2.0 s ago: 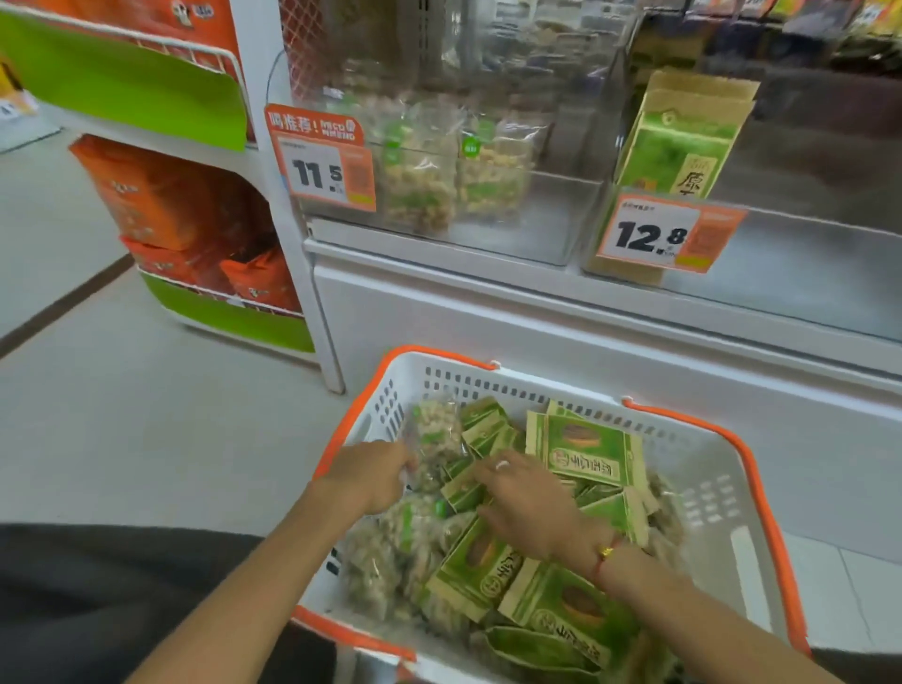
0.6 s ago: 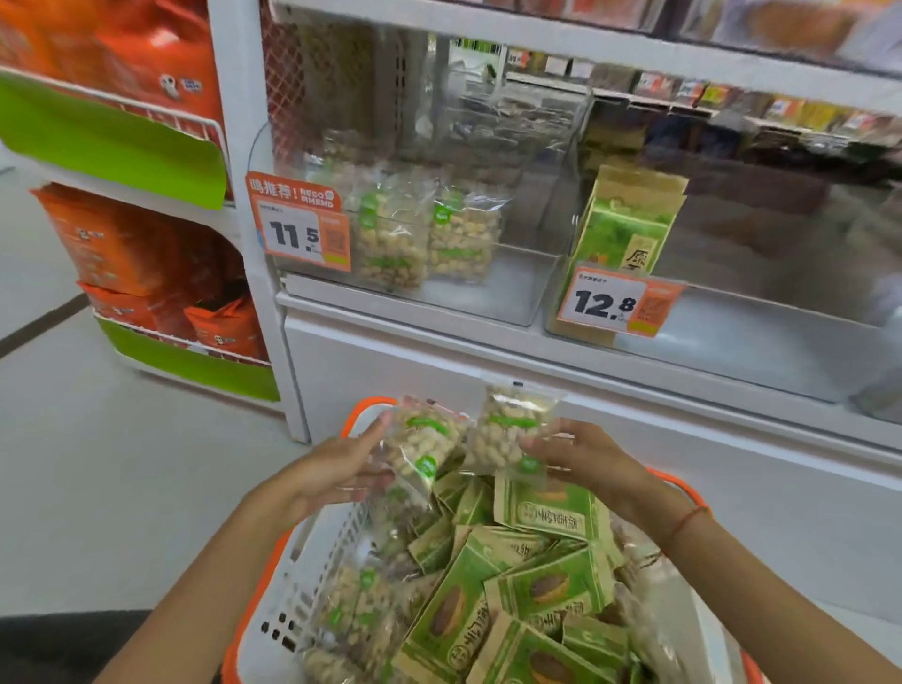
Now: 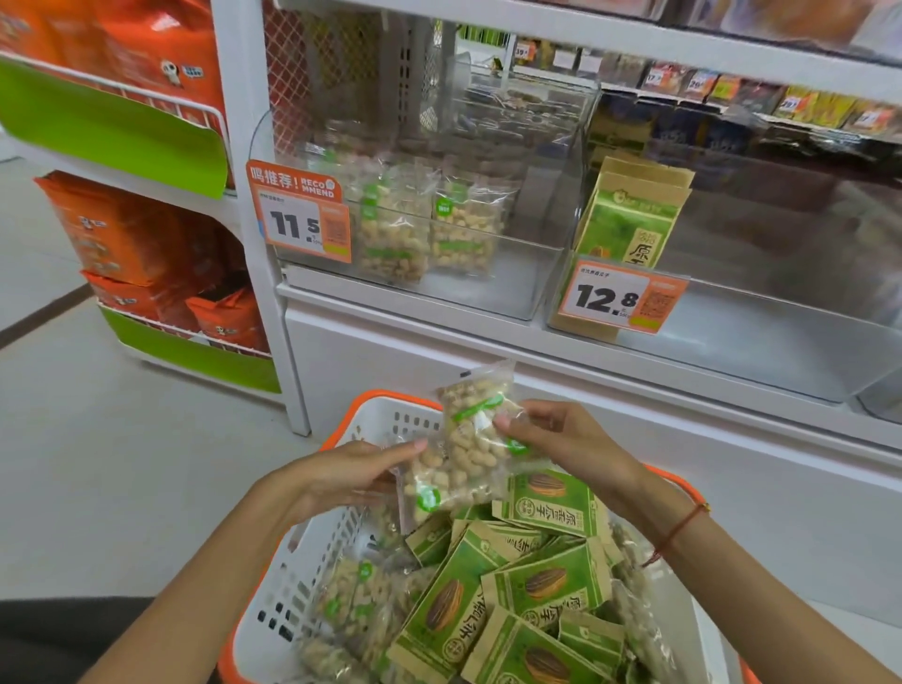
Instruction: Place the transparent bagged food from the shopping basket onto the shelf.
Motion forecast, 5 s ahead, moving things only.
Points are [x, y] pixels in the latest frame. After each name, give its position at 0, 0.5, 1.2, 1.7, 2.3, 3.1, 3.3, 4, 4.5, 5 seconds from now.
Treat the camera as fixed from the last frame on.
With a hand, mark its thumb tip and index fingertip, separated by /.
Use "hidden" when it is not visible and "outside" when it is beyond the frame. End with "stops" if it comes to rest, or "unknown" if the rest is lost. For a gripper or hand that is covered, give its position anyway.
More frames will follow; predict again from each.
clear bag of nuts with green label: [440, 482] [455, 453] [495, 298] hidden hidden hidden hidden hidden hidden hidden
clear bag of nuts with green label: [479, 419] [494, 407] [477, 261] [485, 137] [463, 195] [469, 252] [467, 251] [469, 247] [461, 246] [462, 251]
left hand: [431, 446]/[434, 468] [477, 415]/[465, 417] [473, 300]/[471, 238] [475, 167]/[503, 67] [468, 205]/[462, 158] [465, 214]/[463, 189] [463, 199]/[457, 192] [459, 210]/[451, 200] [454, 202]/[447, 195] [450, 207]/[461, 181]
right hand: [492, 419]/[490, 429] [503, 420]/[503, 436] [479, 321]/[489, 193] [477, 180]/[509, 120] [475, 214]/[485, 166] [477, 224]/[468, 194] [479, 221]/[471, 197] [501, 214]/[501, 191] [496, 231]/[495, 225] [479, 220]/[473, 189]

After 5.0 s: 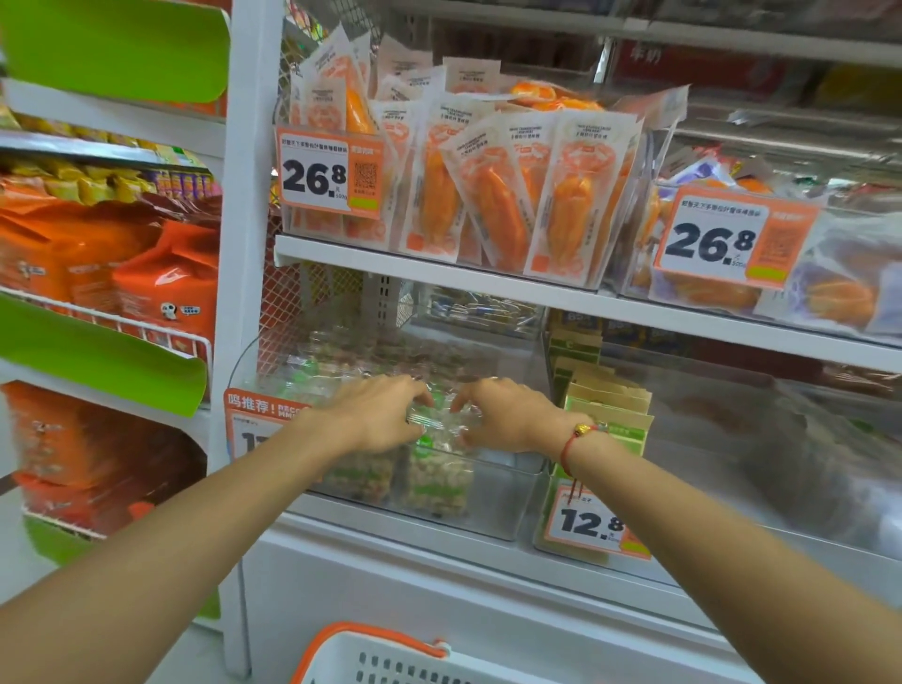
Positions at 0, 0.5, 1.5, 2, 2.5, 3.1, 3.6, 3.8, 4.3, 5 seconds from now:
clear bag of nuts with green label: hidden hidden outside outside outside outside outside outside outside [486, 532]
clear bag of nuts with green label: hidden hidden hidden outside outside outside outside outside outside [553, 540]
left hand: [426, 424]/[436, 395] [443, 590]/[456, 547] outside outside outside outside outside outside outside [545, 591]/[498, 492]
right hand: [455, 435]/[448, 401] [522, 652]/[501, 627] outside outside outside outside outside outside outside [533, 560]/[540, 493]

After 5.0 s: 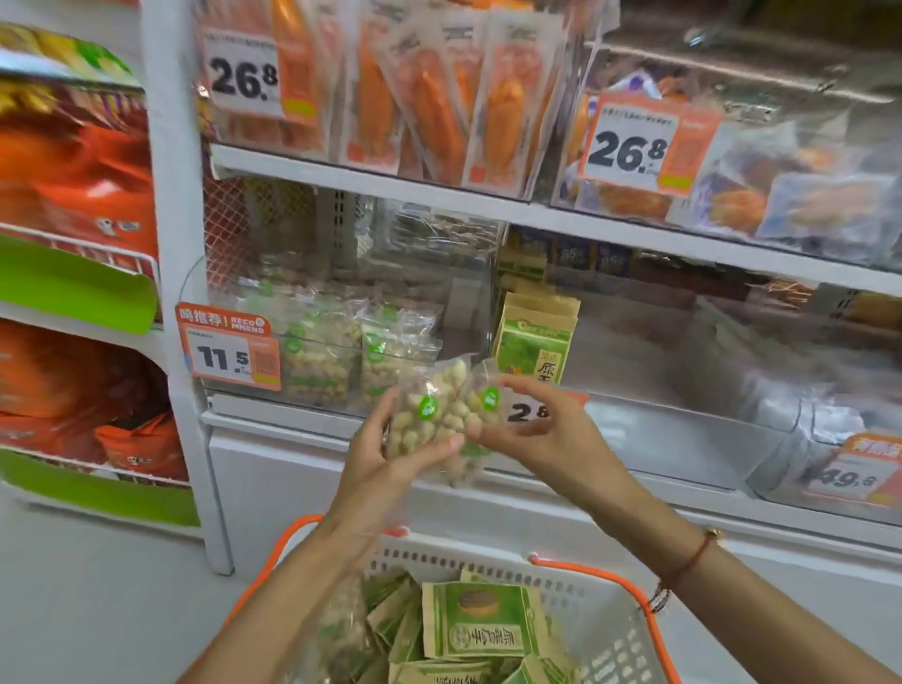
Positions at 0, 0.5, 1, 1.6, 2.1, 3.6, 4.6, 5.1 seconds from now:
clear bag of nuts with green label: [423, 409] [407, 310] [436, 287] [424, 317] [450, 325] [430, 384] stops
clear bag of nuts with green label: [476, 409] [487, 306] [474, 301] [474, 312] [504, 294] [458, 377] stops
left hand: [467, 445]/[436, 382] [375, 278]/[393, 274] [435, 300]/[418, 280] [427, 318]/[419, 257] [441, 328]/[438, 280] [440, 350]/[453, 322] [434, 336]/[444, 318] [397, 548]/[401, 537]
right hand: [460, 427]/[472, 380] [504, 293]/[506, 264] [476, 330]/[468, 300] [475, 348]/[468, 317] [510, 324]/[507, 296] [454, 337]/[452, 332] [457, 328]/[442, 325] [475, 588]/[470, 597]

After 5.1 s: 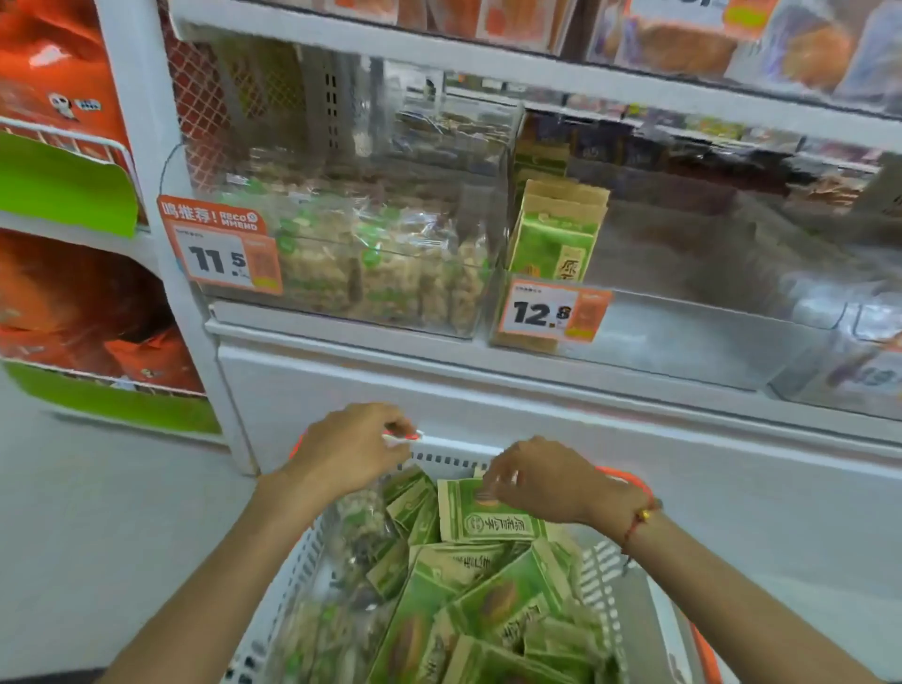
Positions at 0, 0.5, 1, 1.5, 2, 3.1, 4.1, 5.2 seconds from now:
clear bag of nuts with green label: [361, 519] [358, 503] [363, 494] [398, 523] [426, 526] [463, 417] [457, 333] [456, 131]
clear bag of nuts with green label: [317, 637] [317, 637] [317, 637] [317, 637] [335, 655] [417, 456] [407, 339] [447, 161]
left hand: [413, 448]/[416, 437] [346, 514]/[352, 497] [375, 503]/[355, 489] [366, 580]/[369, 529] [327, 665]/[329, 630] [415, 492]/[414, 419] [418, 319]/[402, 317] [450, 146]/[434, 152]
right hand: [490, 483]/[485, 491] [394, 507]/[380, 481] [384, 493]/[386, 479] [408, 523]/[413, 509] [435, 519]/[462, 532] [466, 429]/[473, 420] [450, 271]/[450, 275] [461, 180]/[474, 83]

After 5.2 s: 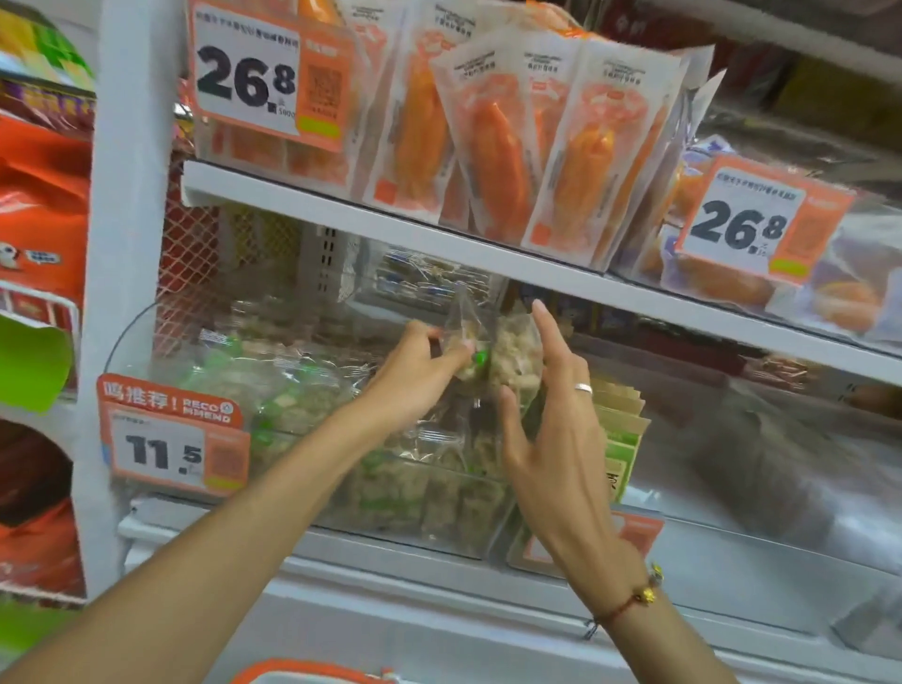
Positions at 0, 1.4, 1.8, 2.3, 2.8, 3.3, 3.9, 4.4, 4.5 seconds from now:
clear bag of nuts with green label: [517, 355] [488, 350] [490, 361] [485, 371] [487, 371] [485, 373] [475, 382] [502, 416] [502, 416]
left hand: [475, 336]/[451, 333] [461, 339]/[462, 320] [476, 339]/[485, 314] [463, 330]/[459, 329] [463, 361]/[471, 346] [458, 355]/[466, 332] [448, 358]/[444, 355] [420, 527]/[429, 498] [403, 651]/[409, 619]
right hand: [497, 385]/[530, 299] [464, 390]/[486, 307] [483, 369]/[497, 305] [483, 386]/[491, 346] [491, 360]/[489, 346] [490, 384]/[490, 346] [487, 389]/[484, 360] [549, 600]/[516, 569] [524, 683]/[493, 653]

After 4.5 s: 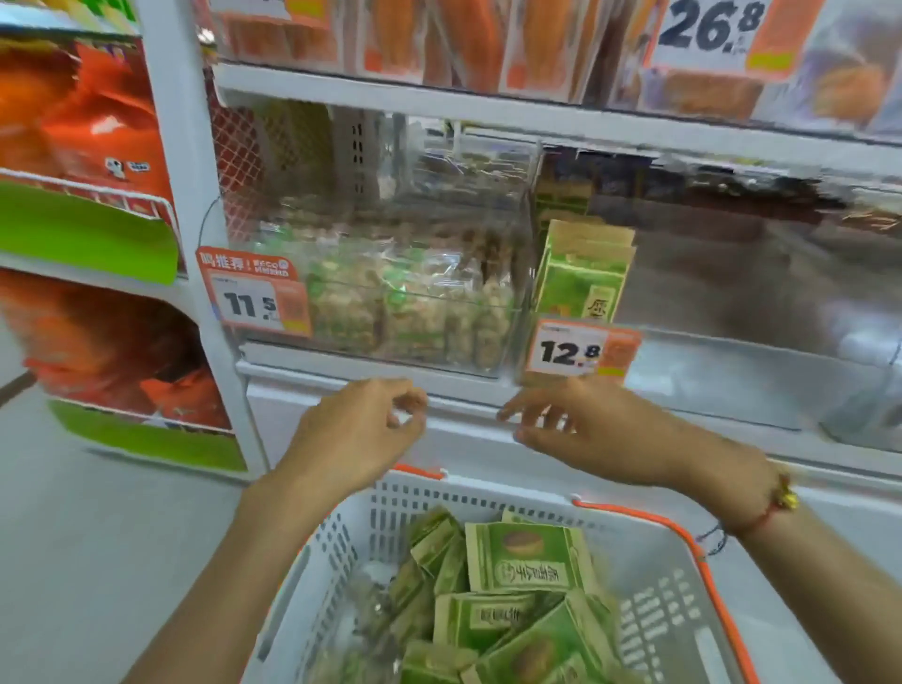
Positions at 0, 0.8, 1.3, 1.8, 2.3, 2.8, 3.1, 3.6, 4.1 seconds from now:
clear bag of nuts with green label: hidden outside outside outside [435, 628] [472, 604] [468, 611] [482, 530] [514, 610]
clear bag of nuts with green label: hidden hidden hidden hidden outside outside outside [391, 508] [441, 594]
left hand: [425, 417]/[431, 403] [383, 649]/[404, 624] outside outside [370, 557]/[381, 576] outside/[376, 618] [369, 682]/[354, 642] [375, 529]/[370, 520] [446, 612]/[424, 601]
right hand: [507, 429]/[489, 418] [477, 664]/[453, 625] outside/[389, 655] outside [437, 624]/[482, 625] [467, 593]/[499, 597] [464, 594]/[472, 582] [497, 557]/[503, 541] [588, 624]/[529, 602]

